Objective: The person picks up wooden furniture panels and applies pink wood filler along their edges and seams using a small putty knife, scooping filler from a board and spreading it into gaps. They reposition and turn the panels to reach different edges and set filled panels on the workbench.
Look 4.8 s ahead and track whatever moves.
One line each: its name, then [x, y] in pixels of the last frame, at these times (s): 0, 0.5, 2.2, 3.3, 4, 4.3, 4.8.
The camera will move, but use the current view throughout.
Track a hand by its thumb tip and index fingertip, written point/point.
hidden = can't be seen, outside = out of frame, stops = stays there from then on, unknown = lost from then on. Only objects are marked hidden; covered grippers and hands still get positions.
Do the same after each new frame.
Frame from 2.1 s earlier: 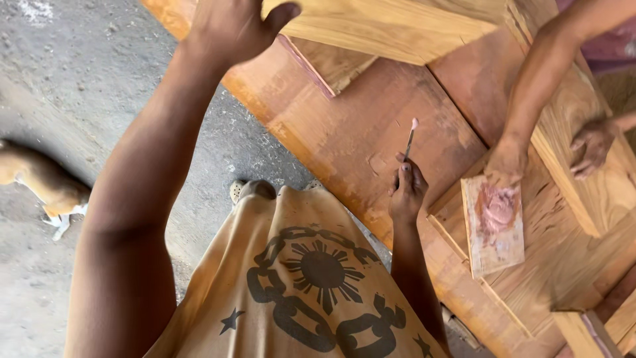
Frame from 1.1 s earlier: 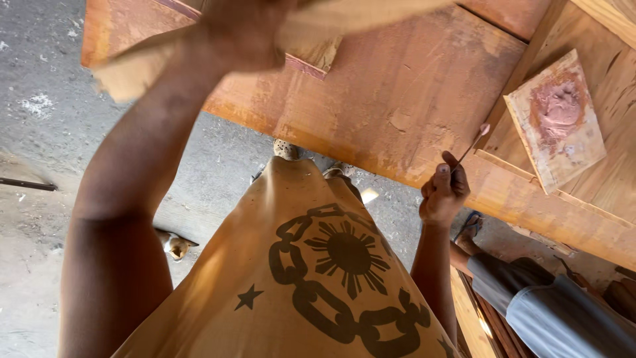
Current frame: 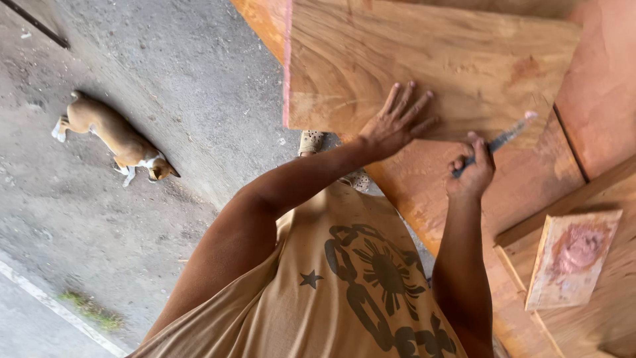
light wooden panel: [427, 70] hidden [472, 22] [423, 44] [408, 37] [436, 36] [397, 83]
small putty knife: [494, 144] [513, 156] [553, 132] [489, 183] [484, 260] [486, 266] [466, 250]
right hand: [483, 137]/[473, 132] [474, 151]/[479, 159] [538, 107]/[529, 119] [481, 201]/[470, 192] [476, 270]/[471, 266] [477, 277]/[472, 275] [462, 264]/[459, 261]

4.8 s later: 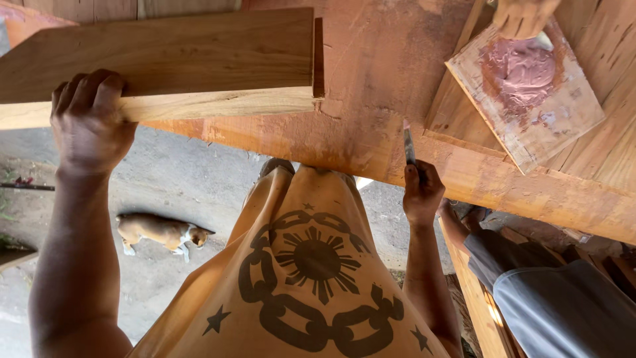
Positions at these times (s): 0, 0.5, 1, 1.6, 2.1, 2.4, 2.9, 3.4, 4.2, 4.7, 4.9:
light wooden panel: [169, 65] [151, 19] [202, 35] [201, 36] [189, 35] [188, 38] [189, 38] [195, 38] [194, 34] stops
small putty knife: [409, 151] [415, 136] [514, 124] [510, 116] [493, 111] [373, 109] [340, 112] [335, 111] [334, 92] [336, 86] [344, 86]
left hand: [118, 104]/[116, 98] [119, 33]/[116, 9] [180, 90]/[196, 61] [211, 100]/[186, 57] [225, 85]/[196, 48] [259, 28]/outside [257, 25]/outside [253, 24]/outside [255, 24]/outside [254, 27]/outside [255, 28]/outside
right hand: [413, 168]/[411, 166] [415, 153]/[417, 149] [508, 130]/[515, 116] [515, 131]/[518, 111] [489, 125]/[496, 108] [379, 131]/[385, 114] [337, 139]/[341, 118] [339, 129]/[339, 115] [338, 111]/[339, 95] [337, 107]/[339, 87] [346, 113]/[354, 88]

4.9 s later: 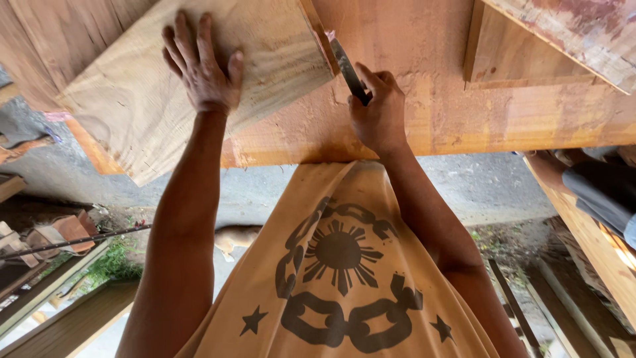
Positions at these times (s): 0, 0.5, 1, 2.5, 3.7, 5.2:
light wooden panel: [194, 78] [194, 80] [197, 78] [195, 68] [195, 58] [197, 61]
small putty knife: [348, 70] [341, 72] [321, 48] [439, 32] [344, 13] outside
left hand: [242, 48]/[203, 13] [242, 50]/[204, 14] [240, 52]/[203, 17] [240, 51]/[204, 15] [250, 44]/[212, 3] [251, 42]/[212, 2]
right hand: [359, 97]/[359, 67] [350, 96]/[345, 71] [328, 73]/[320, 50] [434, 39]/[439, 17] [363, 34]/[357, 23] outside

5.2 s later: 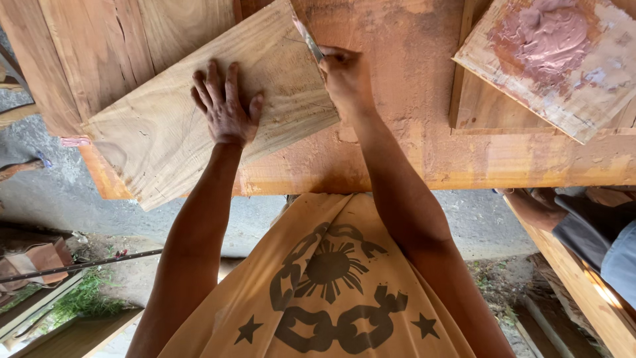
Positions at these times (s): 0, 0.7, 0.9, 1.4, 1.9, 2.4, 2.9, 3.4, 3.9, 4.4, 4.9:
small putty knife: [312, 45] [321, 42] [311, 38] [313, 34] [545, 99] [547, 100] [413, 68] [304, 30] [306, 27] [325, 39] [533, 77]
right hand: [324, 61]/[314, 56] [334, 67]/[328, 44] [322, 58]/[308, 40] [308, 38]/[299, 23] [539, 98]/[543, 86] [536, 106]/[540, 94] [424, 90]/[420, 78] [318, 46]/[312, 39] [325, 39]/[315, 32] [340, 55]/[338, 45] [533, 94]/[538, 79]

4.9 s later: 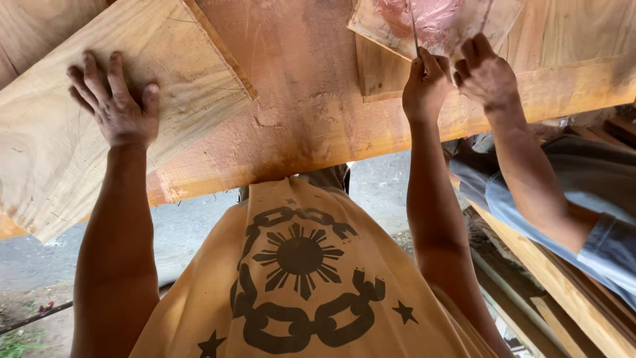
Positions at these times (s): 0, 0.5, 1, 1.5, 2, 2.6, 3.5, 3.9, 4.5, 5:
light wooden panel: [104, 109] [108, 121] [108, 121] [84, 122] [123, 97] [122, 108] [149, 81] [149, 80] [138, 88] [142, 89]
small putty knife: [415, 42] [416, 36] [330, 59] [174, 126] [216, 130] [226, 100] [27, 141] [7, 138] outside [9, 142]
left hand: [159, 77]/[114, 42] [194, 193]/[178, 180] [170, 230]/[158, 224] [122, 209]/[110, 193] [145, 183]/[120, 155] [141, 187]/[108, 168] [167, 166]/[147, 136] [163, 164]/[147, 135] [151, 168]/[132, 138] [149, 167]/[132, 138]
right hand: [418, 56]/[419, 43] [421, 36]/[413, 18] [339, 76]/[336, 70] [187, 137]/[180, 128] [220, 137]/[218, 131] [231, 111]/[229, 103] [45, 143]/[24, 138] [23, 142]/outside outside outside/[8, 134]

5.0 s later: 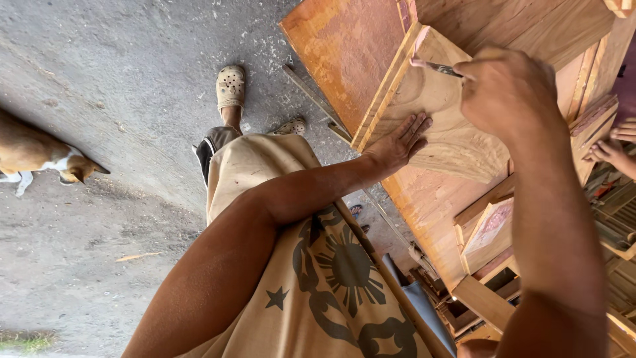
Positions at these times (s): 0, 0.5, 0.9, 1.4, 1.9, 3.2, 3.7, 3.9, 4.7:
light wooden panel: [437, 107] [439, 103] [438, 103] [442, 89] [439, 93] [440, 89] [440, 89] [433, 92] [417, 103]
small putty knife: [445, 69] [437, 62] [423, 54] [421, 75] [416, 68] [414, 64] [413, 90] [406, 81] [460, 235]
left hand: [405, 155]/[428, 137] [400, 152]/[425, 136] [405, 158]/[421, 135] [403, 153]/[418, 131] [403, 151]/[416, 126] [404, 150]/[419, 126] [407, 149]/[418, 127] [406, 148]/[417, 124] [368, 142]/[389, 133]
right hand: [470, 86]/[464, 81] [464, 87]/[460, 65] [445, 66]/[449, 68] [434, 97]/[432, 75] [450, 78]/[449, 74] [437, 83]/[434, 77] [441, 103]/[429, 90] [424, 104]/[428, 103] [457, 242]/[458, 235]

